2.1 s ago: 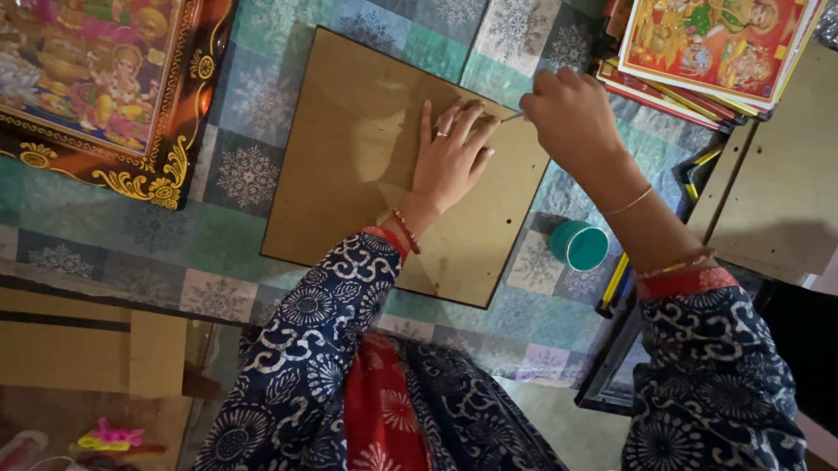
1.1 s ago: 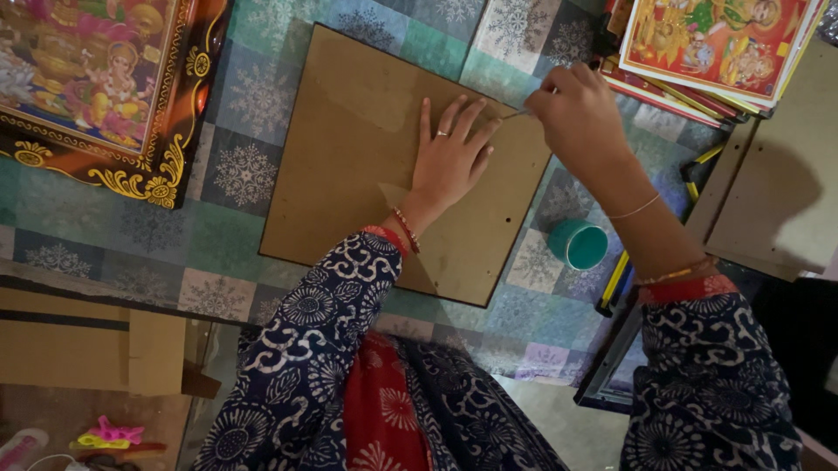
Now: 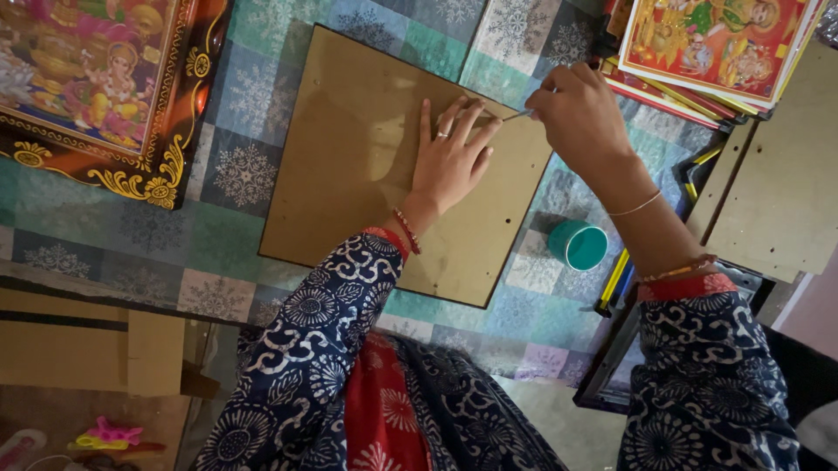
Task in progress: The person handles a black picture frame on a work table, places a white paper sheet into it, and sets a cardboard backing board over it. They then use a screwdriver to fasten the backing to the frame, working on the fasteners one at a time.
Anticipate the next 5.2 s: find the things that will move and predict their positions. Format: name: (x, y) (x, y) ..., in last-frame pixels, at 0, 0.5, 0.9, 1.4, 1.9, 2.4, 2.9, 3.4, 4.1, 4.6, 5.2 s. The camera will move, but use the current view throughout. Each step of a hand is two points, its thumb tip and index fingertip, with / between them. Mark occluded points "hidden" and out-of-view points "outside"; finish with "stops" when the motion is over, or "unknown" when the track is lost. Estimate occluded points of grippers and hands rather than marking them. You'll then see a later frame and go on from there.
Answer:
small screwdriver: (534, 106) (534, 106) (534, 108) (529, 109) (532, 110) (533, 112) (529, 110) (529, 108) (548, 88) (468, 74) (464, 78)
right hand: (541, 112)/(532, 111) (541, 112)/(531, 110) (542, 111)/(533, 111) (541, 111)/(531, 108) (545, 120)/(545, 118) (539, 125)/(544, 116) (535, 117)/(542, 117) (537, 115)/(538, 111) (532, 82)/(557, 91) (467, 67)/(466, 65) (463, 86)/(463, 78)

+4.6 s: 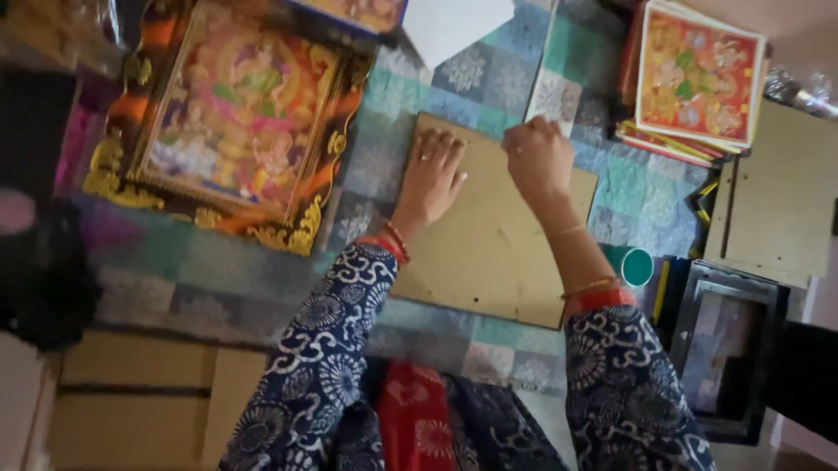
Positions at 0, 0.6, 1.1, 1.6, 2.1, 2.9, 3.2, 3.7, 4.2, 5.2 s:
small screwdriver: (511, 148) (510, 150) (506, 152) (504, 148) (502, 143) (496, 143) stops
left hand: (464, 175)/(461, 141) (475, 184)/(470, 148) (473, 185)/(469, 150) (474, 184)/(468, 149) (473, 184)/(468, 149) (473, 183)/(468, 150) (476, 161)/(475, 143) (487, 150)/(485, 145) (493, 149)/(489, 138) (493, 149)/(492, 134)
right hand: (510, 143)/(509, 142) (509, 156)/(509, 150) (506, 156)/(504, 151) (505, 153)/(501, 148) (507, 151)/(499, 147) (497, 150)/(497, 146) (495, 154)/(491, 138) (493, 144)/(494, 140) (505, 138)/(502, 133) (502, 142)/(506, 137)

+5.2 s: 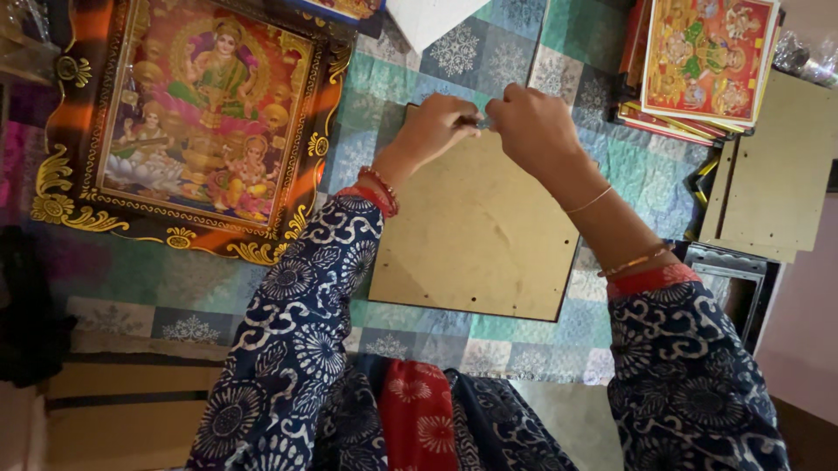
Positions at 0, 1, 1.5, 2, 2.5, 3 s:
small screwdriver: (483, 123) (483, 121) (491, 119) (486, 118) (488, 119) (460, 124)
left hand: (486, 132)/(485, 116) (484, 132)/(483, 115) (482, 129)/(481, 119) (486, 132)/(477, 124) (479, 123)/(479, 122) (414, 121)/(423, 99)
right hand: (496, 125)/(500, 119) (505, 123)/(499, 121) (487, 118)/(489, 93) (478, 127)/(483, 101) (470, 120)/(493, 109) (455, 126)/(467, 115)

